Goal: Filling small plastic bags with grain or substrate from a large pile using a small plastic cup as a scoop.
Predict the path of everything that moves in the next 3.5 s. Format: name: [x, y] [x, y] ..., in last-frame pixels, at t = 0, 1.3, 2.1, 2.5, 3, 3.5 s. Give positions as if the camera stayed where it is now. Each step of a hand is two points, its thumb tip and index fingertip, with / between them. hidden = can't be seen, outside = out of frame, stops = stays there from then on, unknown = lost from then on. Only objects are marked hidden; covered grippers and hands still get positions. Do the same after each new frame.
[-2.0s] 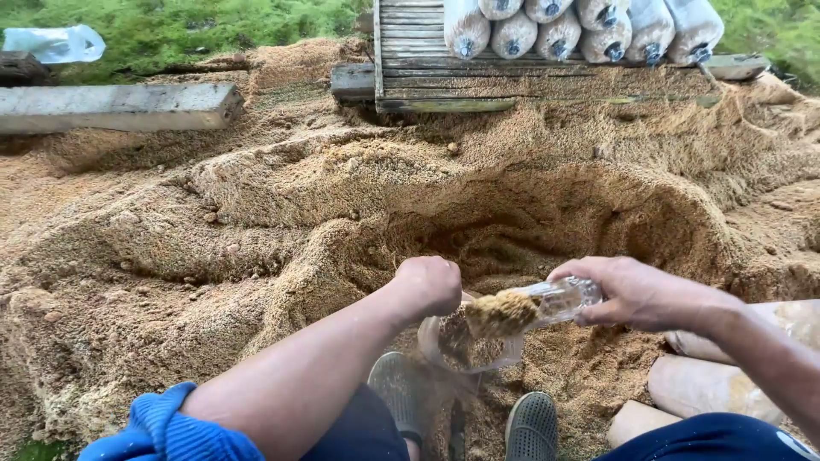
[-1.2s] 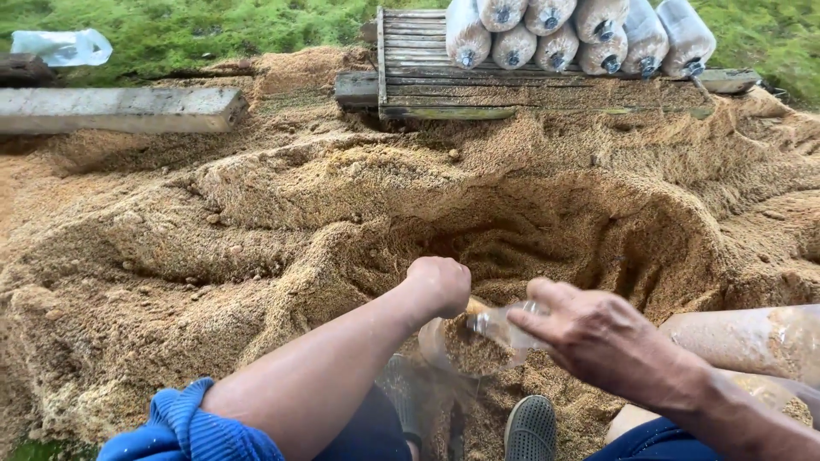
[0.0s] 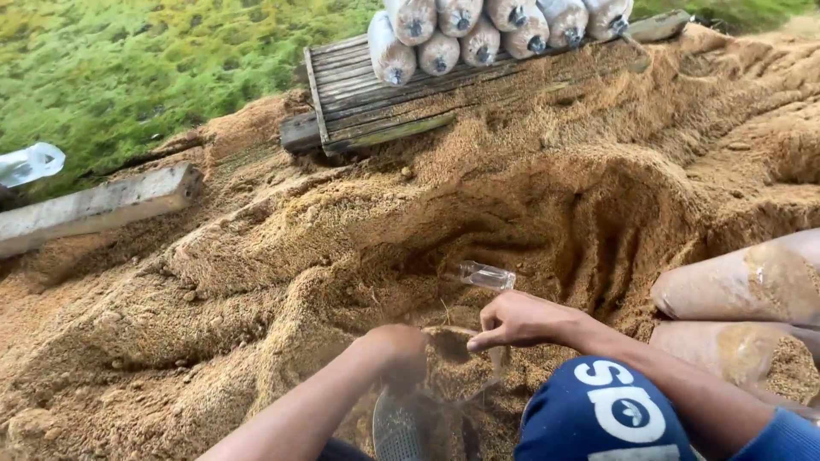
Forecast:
clear plastic bag: [451, 361] [474, 332] [535, 339] [528, 331] [534, 325] [748, 289]
left hand: [411, 385]/[402, 382] [418, 329]/[414, 334] [495, 303]/[493, 322] [500, 311]/[492, 315] [491, 298]/[488, 303] [465, 177]/[471, 180]
right hand: [472, 347]/[491, 346] [514, 328]/[541, 340] [577, 347]/[590, 353] [557, 326]/[571, 335] [573, 336]/[572, 351] [779, 340]/[768, 283]

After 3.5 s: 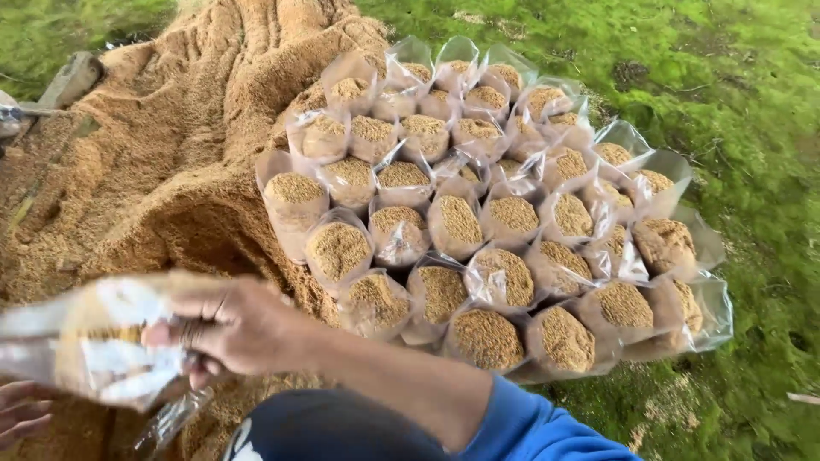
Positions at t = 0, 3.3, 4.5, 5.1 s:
left hand: [12, 383]/[34, 370] outside/[27, 453] outside outside
right hand: [165, 342]/[134, 304] [366, 239]/[352, 221] [200, 417]/[195, 388] [198, 437]/[193, 417]

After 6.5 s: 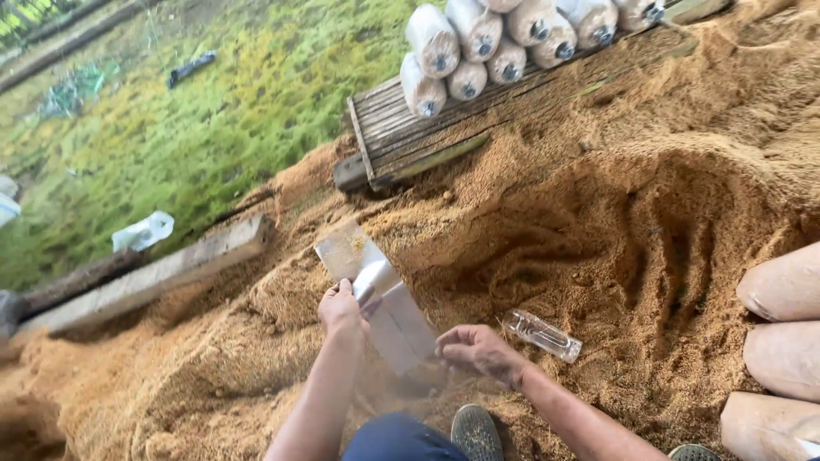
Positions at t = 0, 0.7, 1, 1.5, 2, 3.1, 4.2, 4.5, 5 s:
clear plastic bag: [378, 297] [446, 263] [471, 285] [498, 286] [494, 299] [466, 310] [442, 291] [466, 313] [453, 322]
left hand: [345, 283]/[354, 284] [403, 247]/[413, 251] [489, 336]/[461, 276] [477, 306]/[480, 311] [466, 293]/[464, 300] [452, 290]/[450, 290] [461, 275]/[473, 282] [461, 285]/[464, 281] [464, 294]/[463, 305]
right hand: [444, 352]/[439, 348] [471, 326]/[472, 329] [485, 311]/[490, 314] [488, 277]/[478, 286] [478, 284]/[472, 282] [473, 297]/[476, 311] [460, 312]/[459, 280] [466, 339]/[468, 310] [482, 337]/[487, 342]

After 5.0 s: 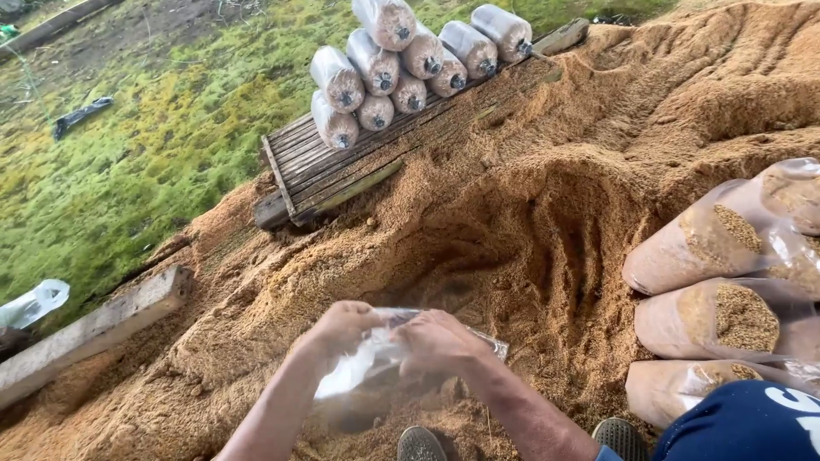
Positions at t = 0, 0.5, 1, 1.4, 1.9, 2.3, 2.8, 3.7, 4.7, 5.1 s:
clear plastic cup scoop: [489, 344] [489, 344] [464, 340] [466, 341] [438, 286] [405, 262] [412, 268] [429, 283] [393, 336] [426, 376]
clear plastic bag: [369, 352] [353, 336] [329, 334] [296, 348] [269, 339] [276, 334] [276, 328] [368, 345] [401, 350] [400, 335]
left hand: [386, 322]/[385, 333] [332, 285]/[334, 300] [322, 292]/[326, 305] [266, 316]/[271, 319] [237, 302]/[248, 309] [245, 304]/[253, 309] [252, 298]/[260, 304] [345, 312]/[355, 323] [369, 323]/[383, 331] [361, 321]/[372, 328]
right hand: [406, 361]/[412, 365] [388, 358]/[380, 369] [484, 359]/[481, 325] [487, 370]/[491, 347] [462, 303]/[465, 288] [414, 256]/[421, 263] [406, 313]/[386, 311] [470, 295]/[448, 273] [435, 306]/[414, 312] [464, 334]/[418, 339]

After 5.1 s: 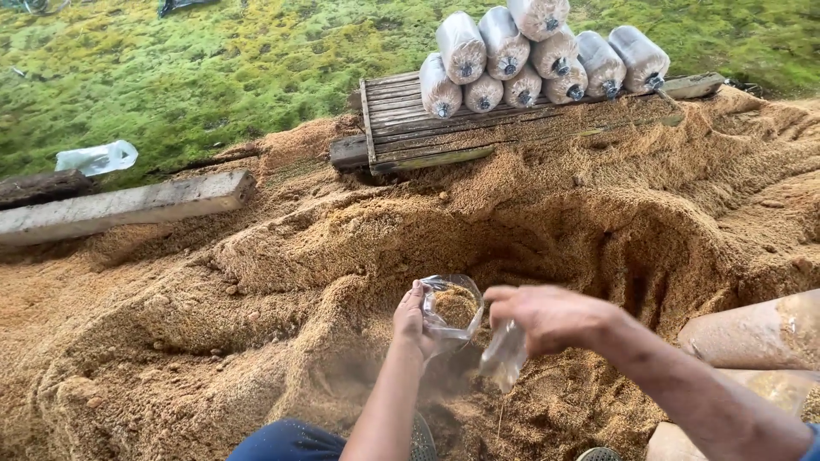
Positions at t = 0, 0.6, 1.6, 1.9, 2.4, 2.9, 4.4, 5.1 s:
clear plastic cup scoop: [504, 353] [502, 340] [506, 374] [498, 370] [478, 401] [488, 396] [462, 412] [487, 337]
clear plastic bag: [451, 310] [468, 302] [461, 335] [464, 323] [463, 324] [460, 327] [445, 335] [366, 335]
left hand: [419, 283]/[426, 293] [453, 265]/[453, 280] [448, 303]/[444, 308] [462, 305]/[431, 289] [450, 345]/[415, 299] [424, 314]/[419, 262] [408, 336]/[417, 343] [334, 312]/[338, 310]
right hand: [545, 329]/[490, 318] [528, 319]/[492, 323] [524, 334]/[489, 342] [526, 353]/[480, 346] [495, 390]/[471, 381] [512, 385]/[492, 378] [490, 395]/[473, 392] [507, 347]/[509, 330]

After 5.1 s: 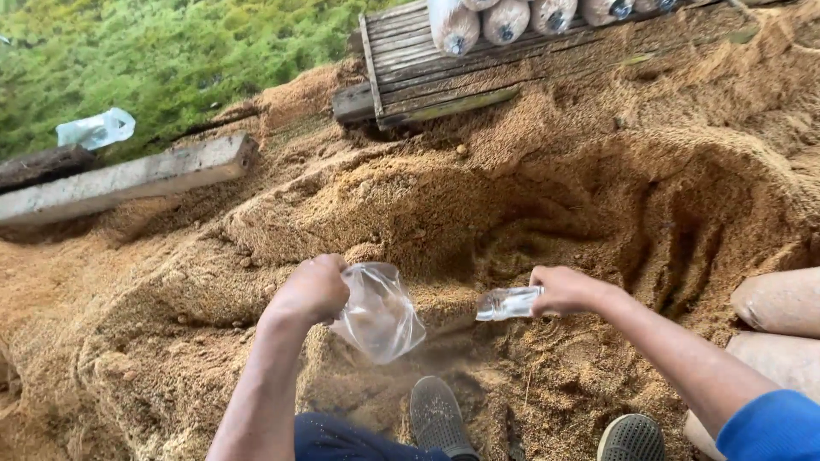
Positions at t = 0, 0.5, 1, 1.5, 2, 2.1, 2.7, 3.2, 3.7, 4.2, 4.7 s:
clear plastic cup scoop: [510, 303] [473, 313] [415, 314] [457, 275] [485, 271] [461, 293] [400, 282] [455, 249] [461, 299] [415, 291] [449, 259]
clear plastic bag: [378, 312] [369, 318] [365, 327] [390, 322] [404, 311] [402, 313] [398, 314] [379, 309] [364, 308] [355, 312] [380, 305]
left hand: [341, 291]/[347, 286] [332, 295]/[338, 295] [333, 301]/[344, 288] [374, 310]/[383, 289] [397, 279]/[401, 278] [394, 280]/[401, 279] [378, 285]/[385, 283] [343, 292]/[343, 296] [320, 288]/[324, 290] [317, 293]/[322, 292] [354, 287]/[346, 285]
right hand: [531, 315]/[533, 295] [489, 330]/[484, 313] [426, 330]/[424, 315] [470, 302]/[469, 274] [511, 292]/[497, 262] [490, 307]/[477, 281] [434, 292]/[421, 290] [489, 268]/[478, 240] [481, 316]/[478, 306] [428, 307]/[423, 293] [469, 286]/[460, 259]

